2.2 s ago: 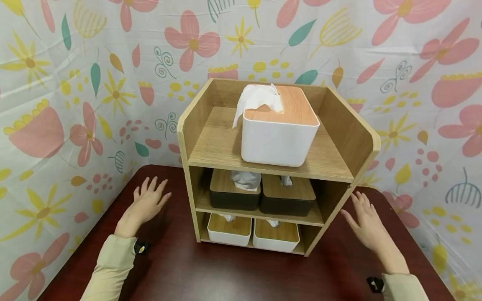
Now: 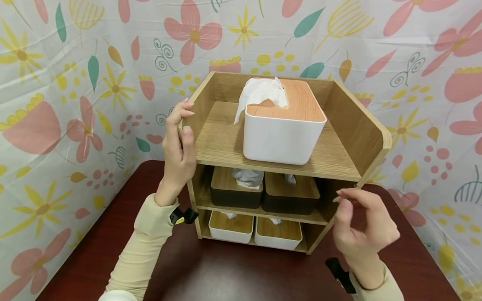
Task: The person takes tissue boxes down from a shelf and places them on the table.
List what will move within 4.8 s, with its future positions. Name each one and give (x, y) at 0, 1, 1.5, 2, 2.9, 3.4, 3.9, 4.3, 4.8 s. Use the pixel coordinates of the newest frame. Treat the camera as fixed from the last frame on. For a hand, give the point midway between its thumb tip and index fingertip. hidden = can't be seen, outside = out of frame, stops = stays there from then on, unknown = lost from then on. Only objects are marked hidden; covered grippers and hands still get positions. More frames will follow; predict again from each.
right hand: (354, 194) (305, 132) (283, 127) (278, 124) (281, 124) (284, 125) stops

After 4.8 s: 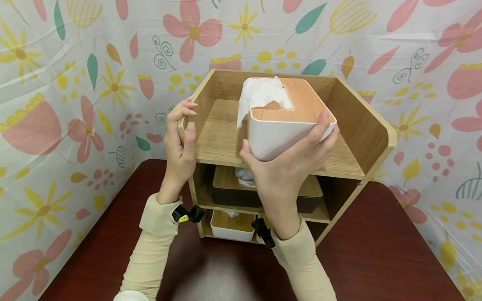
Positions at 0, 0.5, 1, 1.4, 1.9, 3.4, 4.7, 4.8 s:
white tissue box with wooden lid: (289, 119) (288, 119) (289, 120) (289, 122) (290, 125) (291, 130) (294, 137) (295, 136)
right hand: (291, 127) (290, 126) (292, 128) (294, 131) (297, 136) (304, 145) (312, 154) (311, 155)

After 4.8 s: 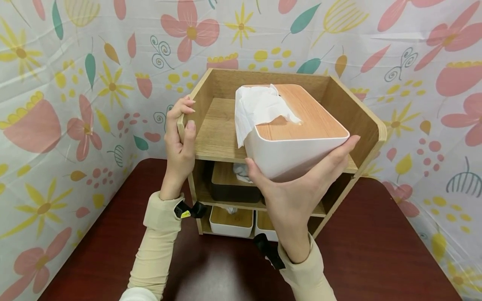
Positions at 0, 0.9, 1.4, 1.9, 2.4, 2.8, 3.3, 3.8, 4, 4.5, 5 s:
white tissue box with wooden lid: (291, 131) (290, 131) (292, 133) (295, 137) (298, 140) (299, 144) (301, 147) (303, 151) (304, 153) (308, 157) (309, 157)
right hand: (307, 149) (307, 146) (311, 148) (318, 154) (323, 158) (327, 162) (332, 164) (337, 167) (339, 170) (346, 173) (348, 173)

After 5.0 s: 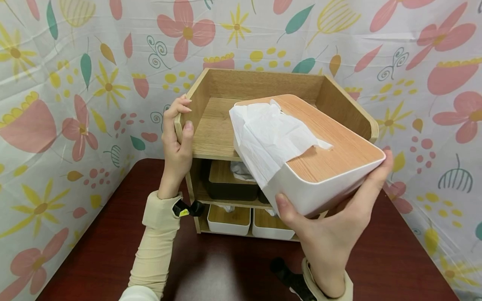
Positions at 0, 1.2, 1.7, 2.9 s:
white tissue box with wooden lid: (304, 155) (306, 159) (310, 163) (315, 172)
right hand: (341, 169) (337, 177) (342, 180) (351, 196)

